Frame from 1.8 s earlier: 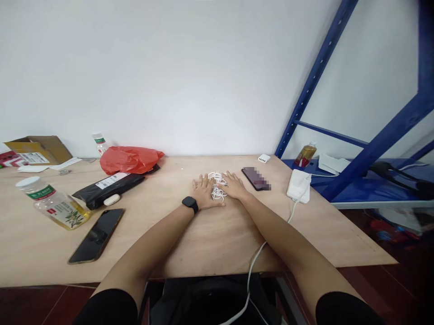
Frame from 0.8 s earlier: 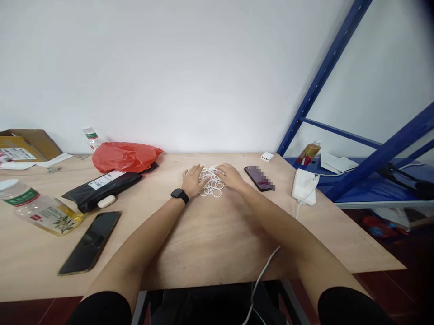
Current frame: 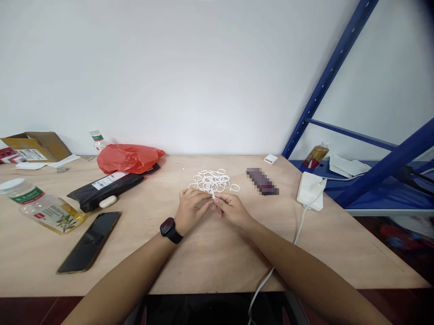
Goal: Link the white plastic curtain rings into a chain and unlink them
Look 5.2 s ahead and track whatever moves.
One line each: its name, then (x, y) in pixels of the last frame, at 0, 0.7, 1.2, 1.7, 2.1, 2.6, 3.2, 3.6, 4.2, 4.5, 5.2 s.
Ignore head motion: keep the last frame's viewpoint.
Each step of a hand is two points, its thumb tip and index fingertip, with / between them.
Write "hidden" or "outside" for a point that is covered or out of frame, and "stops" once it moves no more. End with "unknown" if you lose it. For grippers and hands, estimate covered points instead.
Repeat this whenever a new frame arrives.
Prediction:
white plastic curtain ring: (213, 194) (213, 201) (213, 202) (213, 202) (208, 208) (200, 217) (190, 228) stops
white plastic curtain ring: hidden hidden hidden hidden hidden (232, 192) (214, 202) (216, 204) (210, 221) (208, 223) (204, 226)
left hand: (212, 201)/(213, 197) (212, 200)/(214, 199) (212, 201)/(212, 202) (212, 200)/(211, 202) (210, 209)/(210, 208) (207, 218)/(204, 217) (214, 203)/(213, 202) (214, 204)/(214, 204) (210, 222)/(213, 222) (210, 228)/(210, 230) (210, 200)/(211, 199)
right hand: (214, 198)/(212, 205) (214, 200)/(213, 197) (215, 200)/(214, 200) (215, 200)/(214, 202) (227, 189)/(225, 190) (236, 193)/(230, 191) (215, 202)/(213, 200) (215, 202)/(214, 202) (225, 198)/(218, 193) (221, 201)/(218, 202) (214, 207)/(212, 209)

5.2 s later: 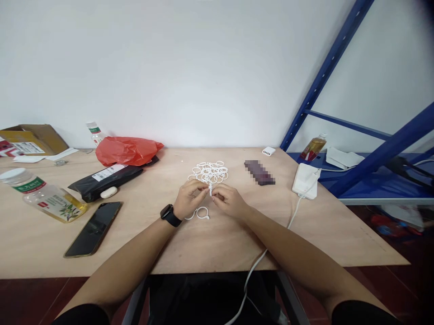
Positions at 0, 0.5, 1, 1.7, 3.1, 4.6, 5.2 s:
white plastic curtain ring: hidden hidden hidden hidden (214, 196) (215, 206) (214, 205)
left hand: (208, 189)/(209, 189) (210, 193)/(209, 195) (210, 193)/(209, 195) (201, 191)/(203, 187) (214, 196)/(216, 194) (216, 209)/(217, 210) (208, 190)/(208, 186)
right hand: (212, 197)/(210, 198) (213, 193)/(210, 194) (214, 192)/(211, 195) (210, 206)/(207, 203) (214, 193)/(208, 190) (215, 192)/(207, 183) (214, 188)/(209, 180)

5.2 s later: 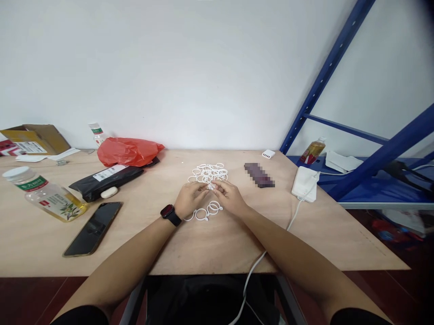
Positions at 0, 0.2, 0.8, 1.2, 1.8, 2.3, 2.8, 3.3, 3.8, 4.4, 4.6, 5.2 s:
white plastic curtain ring: (212, 187) (210, 190) (212, 195) (214, 204) hidden hidden hidden hidden hidden hidden hidden hidden
white plastic curtain ring: hidden hidden hidden hidden (218, 183) (212, 187) (211, 189) (212, 193) (214, 207) stops
left hand: (209, 191)/(208, 188) (209, 192)/(210, 192) (210, 193)/(210, 195) (214, 202)/(215, 202) (213, 200)/(210, 202) (210, 191)/(213, 190) (211, 192)/(211, 190) (211, 193)/(211, 195) (212, 197)/(211, 197) stops
right hand: (214, 189)/(210, 181) (213, 192)/(208, 188) (212, 192)/(211, 193) (224, 185)/(217, 180) (221, 186)/(215, 185) (213, 196)/(210, 194) (214, 192)/(213, 191) (214, 191)/(212, 193) (216, 192)/(210, 187) (216, 192)/(210, 191) (216, 190)/(213, 188) (215, 194)/(215, 196)

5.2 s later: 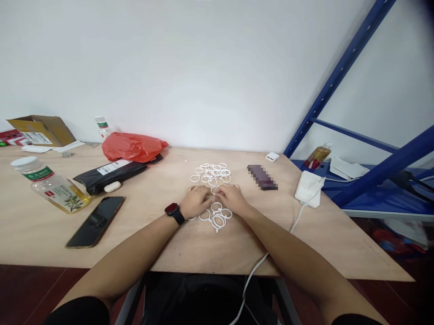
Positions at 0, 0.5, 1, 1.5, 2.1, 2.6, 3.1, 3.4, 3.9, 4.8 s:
white plastic curtain ring: (215, 190) (214, 187) (213, 189) (213, 191) (215, 207) hidden hidden hidden hidden hidden
left hand: (214, 200)/(213, 194) (212, 193)/(214, 192) (212, 193)/(213, 189) (213, 192)/(214, 192) (214, 210)/(217, 209) (219, 204)/(215, 204) (218, 204)/(215, 204) (214, 195)/(214, 187) (214, 191)/(214, 199) (205, 188)/(203, 185)
right hand: (217, 194)/(216, 196) (219, 187)/(218, 187) (216, 192)/(213, 191) (217, 191)/(213, 191) (226, 188)/(220, 180) (225, 184)/(221, 177) (230, 176)/(231, 174) (224, 181)/(225, 178) (219, 186)/(217, 181) (224, 180)/(223, 178)

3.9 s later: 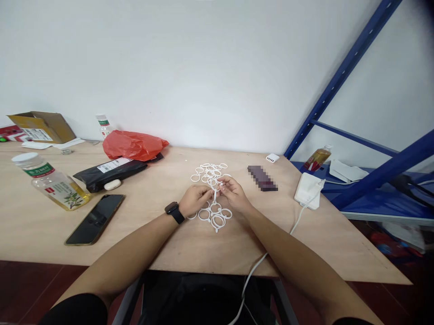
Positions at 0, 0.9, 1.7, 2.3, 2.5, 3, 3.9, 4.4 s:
white plastic curtain ring: hidden hidden hidden hidden (205, 188) (207, 189) (213, 191) (214, 191)
left hand: (214, 191)/(214, 198) (205, 187)/(204, 184) (214, 192)/(215, 192) (212, 191)/(212, 192) (204, 189)/(205, 188) (204, 192)/(205, 192) (211, 189)/(211, 189) (214, 192)/(212, 192)
right hand: (220, 186)/(218, 181) (225, 180)/(224, 177) (215, 191)/(210, 188) (217, 190)/(212, 190) (222, 190)/(216, 190) (217, 192)/(213, 190) (213, 197)/(211, 196) (217, 191)/(214, 191)

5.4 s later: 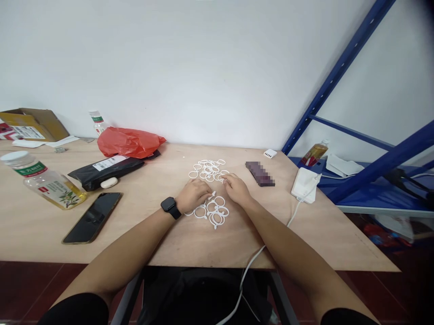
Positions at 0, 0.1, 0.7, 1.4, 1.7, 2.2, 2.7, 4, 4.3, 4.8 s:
white plastic curtain ring: hidden hidden (221, 178) (213, 183) (212, 185) (211, 187) (213, 191) hidden hidden hidden
left hand: (213, 194)/(212, 195) (214, 197)/(213, 198) (215, 198)/(214, 198) (211, 189)/(211, 185) (211, 188)/(211, 188) (211, 189)/(211, 189) (211, 190)/(211, 190) (211, 190)/(212, 187) (212, 189)/(212, 188) (211, 189)/(210, 190)
right hand: (226, 182)/(219, 177) (226, 183)/(218, 177) (222, 183)/(218, 177) (217, 185)/(212, 181) (214, 188)/(210, 185) (214, 189)/(210, 186) (214, 189)/(211, 189) (218, 185)/(214, 180) (214, 187)/(210, 185) (214, 188)/(211, 188)

